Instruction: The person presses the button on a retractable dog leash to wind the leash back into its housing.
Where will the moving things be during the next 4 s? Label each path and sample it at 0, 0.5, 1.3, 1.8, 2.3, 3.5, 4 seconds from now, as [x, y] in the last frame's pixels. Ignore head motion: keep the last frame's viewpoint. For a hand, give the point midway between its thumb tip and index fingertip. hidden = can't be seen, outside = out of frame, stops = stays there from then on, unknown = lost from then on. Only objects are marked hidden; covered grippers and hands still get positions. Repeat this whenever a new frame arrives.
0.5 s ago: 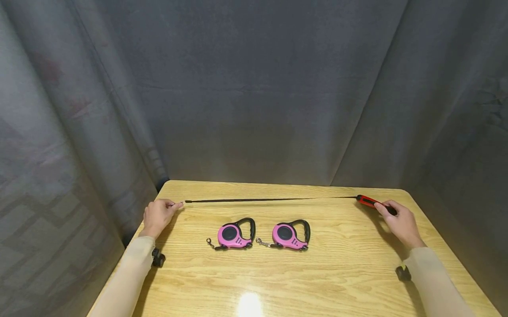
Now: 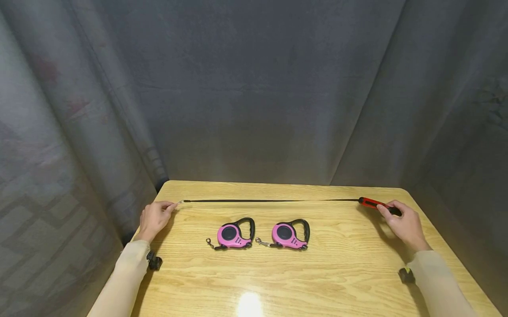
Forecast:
red retractable dog leash: [375, 204] [378, 206] [376, 209] [373, 211] [369, 212] [354, 211] [351, 210]
left hand: [175, 206] [173, 206] [181, 203] [180, 206] [181, 207] [189, 211] [192, 211]
right hand: [387, 210] [391, 214] [388, 213] [383, 218] [381, 219] [366, 217] [364, 217]

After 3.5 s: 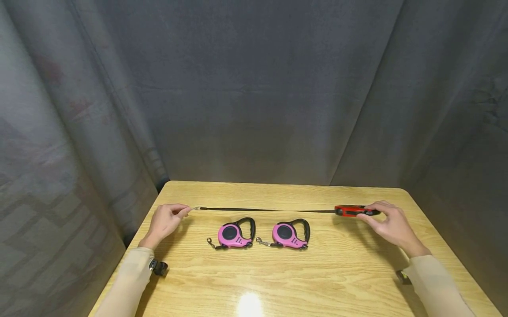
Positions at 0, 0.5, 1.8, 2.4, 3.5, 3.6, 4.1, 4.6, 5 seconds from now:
red retractable dog leash: [354, 210] [351, 210] [342, 209] [336, 208] [328, 209] [327, 208] [324, 209] [319, 210] [314, 211]
left hand: [190, 210] [193, 211] [198, 211] [200, 212] [204, 212] [205, 212] [207, 213] [210, 213] [214, 213]
right hand: [366, 217] [363, 216] [354, 215] [348, 214] [340, 213] [339, 214] [335, 215] [330, 214] [325, 214]

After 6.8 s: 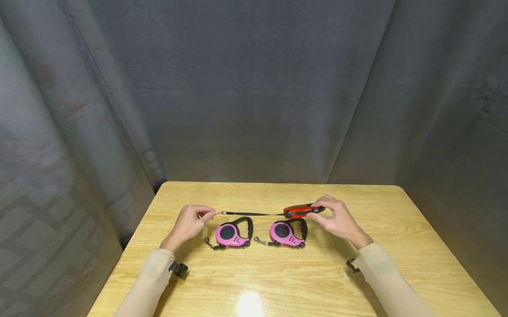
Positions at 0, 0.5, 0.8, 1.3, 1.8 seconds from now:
right hand: [313, 216] [309, 217] [308, 217] [305, 218] [303, 220]

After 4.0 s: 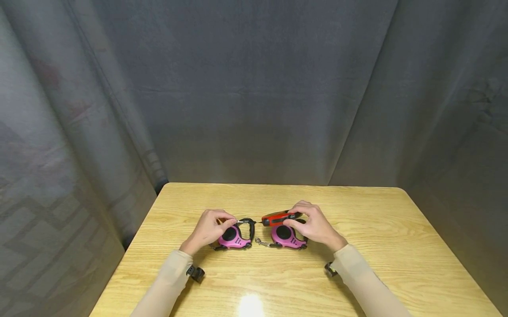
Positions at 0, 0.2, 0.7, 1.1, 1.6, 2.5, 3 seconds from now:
left hand: [238, 224] [239, 224] [241, 225] [241, 225] [246, 224] [269, 218] [277, 215]
right hand: [288, 223] [286, 224] [283, 224] [282, 222] [283, 220] [286, 222] [300, 210]

